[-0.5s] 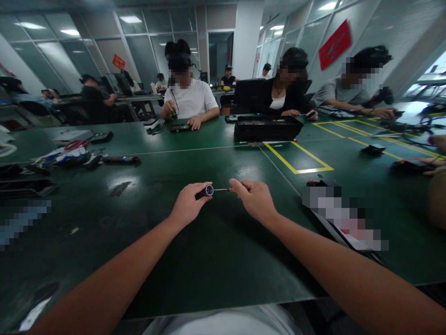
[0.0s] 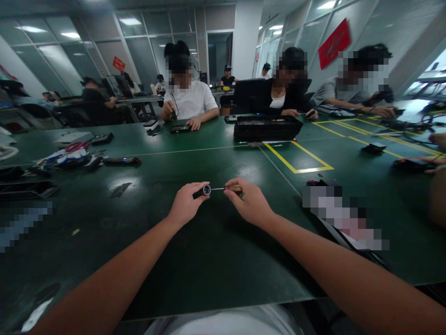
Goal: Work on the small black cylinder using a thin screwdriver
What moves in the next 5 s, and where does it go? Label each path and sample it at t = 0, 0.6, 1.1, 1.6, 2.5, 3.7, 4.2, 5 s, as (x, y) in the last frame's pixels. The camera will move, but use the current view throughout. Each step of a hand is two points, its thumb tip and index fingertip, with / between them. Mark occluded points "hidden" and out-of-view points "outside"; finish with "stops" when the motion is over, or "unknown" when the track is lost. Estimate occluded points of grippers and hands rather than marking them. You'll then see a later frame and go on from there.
right hand: (225, 190)/(225, 189) (226, 192)/(220, 184) (229, 188)/(226, 182) (230, 186)/(230, 185) (235, 177)/(233, 180) (232, 183)/(232, 182) (241, 172)/(240, 179) (232, 177)/(238, 195)

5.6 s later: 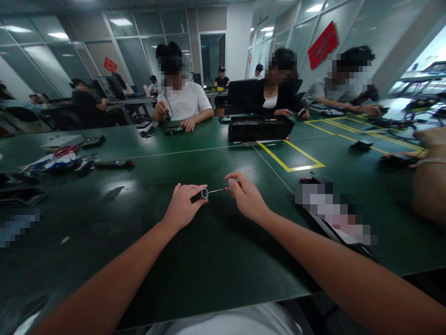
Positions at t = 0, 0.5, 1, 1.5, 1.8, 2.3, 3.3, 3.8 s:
thin red-handled screwdriver: (224, 189) (228, 186) (225, 184) (222, 187) (222, 188) (227, 183) (234, 176) (233, 177)
left hand: (205, 198)/(208, 186) (205, 197)/(207, 185) (207, 198)/(207, 185) (204, 197)/(206, 184) (204, 197)/(206, 185) (204, 196)/(206, 183) (215, 198)/(213, 193) (216, 194)/(213, 193)
right hand: (230, 180)/(224, 181) (237, 170)/(236, 179) (232, 175)/(229, 180) (225, 179)/(231, 193) (228, 181)/(223, 185) (237, 172)/(235, 180) (245, 167)/(242, 172) (244, 168)/(241, 172)

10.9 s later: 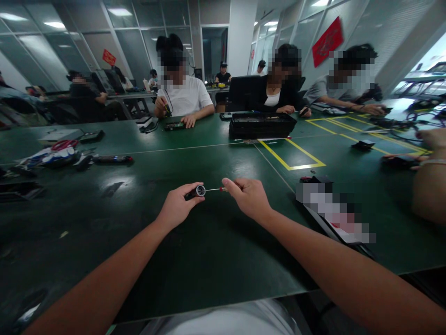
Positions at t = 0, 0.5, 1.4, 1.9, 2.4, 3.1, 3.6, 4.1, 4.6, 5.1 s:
thin red-handled screwdriver: (220, 189) (221, 189) (226, 180) (225, 182) (224, 184) (224, 187) (224, 182) (225, 181) (224, 187) (223, 186)
right hand: (223, 180)/(232, 197) (224, 183)/(220, 186) (239, 168)/(235, 172) (235, 173)/(231, 176) (228, 177)/(230, 184) (231, 180)/(227, 184) (232, 172)/(229, 177) (236, 170)/(231, 174) (228, 175)/(235, 193) (227, 179)/(224, 183)

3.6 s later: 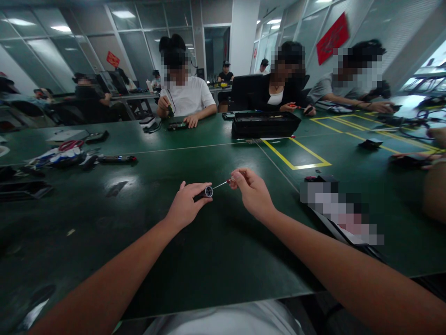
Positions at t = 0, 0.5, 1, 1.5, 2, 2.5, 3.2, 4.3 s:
small black cylinder with silver rim: (206, 193) (205, 191) (205, 191) (204, 192) (204, 192) (206, 189) (203, 190) (235, 199)
thin red-handled screwdriver: (227, 181) (229, 181) (227, 187) (226, 186) (226, 186) (231, 184) (236, 172) (238, 170)
left hand: (209, 198)/(212, 184) (209, 196)/(211, 181) (209, 196)/(211, 182) (208, 197)/(210, 183) (209, 197)/(210, 184) (209, 195)/(212, 181) (209, 194)/(210, 180) (242, 208)/(240, 204)
right hand: (235, 172)/(233, 177) (239, 170)/(235, 174) (231, 175)/(238, 193) (230, 179)/(227, 183) (234, 178)/(229, 180) (241, 169)/(239, 178) (248, 166)/(244, 168) (251, 163)/(247, 165)

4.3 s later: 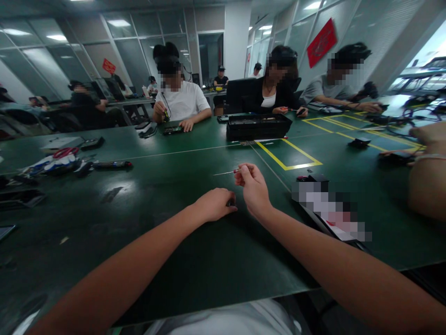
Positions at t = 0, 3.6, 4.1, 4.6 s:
small black cylinder with silver rim: (229, 201) (23, 230) (139, 190) (193, 194)
thin red-handled screwdriver: (231, 172) (223, 183) (224, 185) (220, 186)
left hand: (236, 209)/(234, 205) (33, 222)/(34, 213) (143, 181)/(146, 172) (195, 199)/(200, 189)
right hand: (242, 166)/(239, 168) (231, 172)/(229, 177) (231, 172)/(228, 177) (227, 175)/(222, 177)

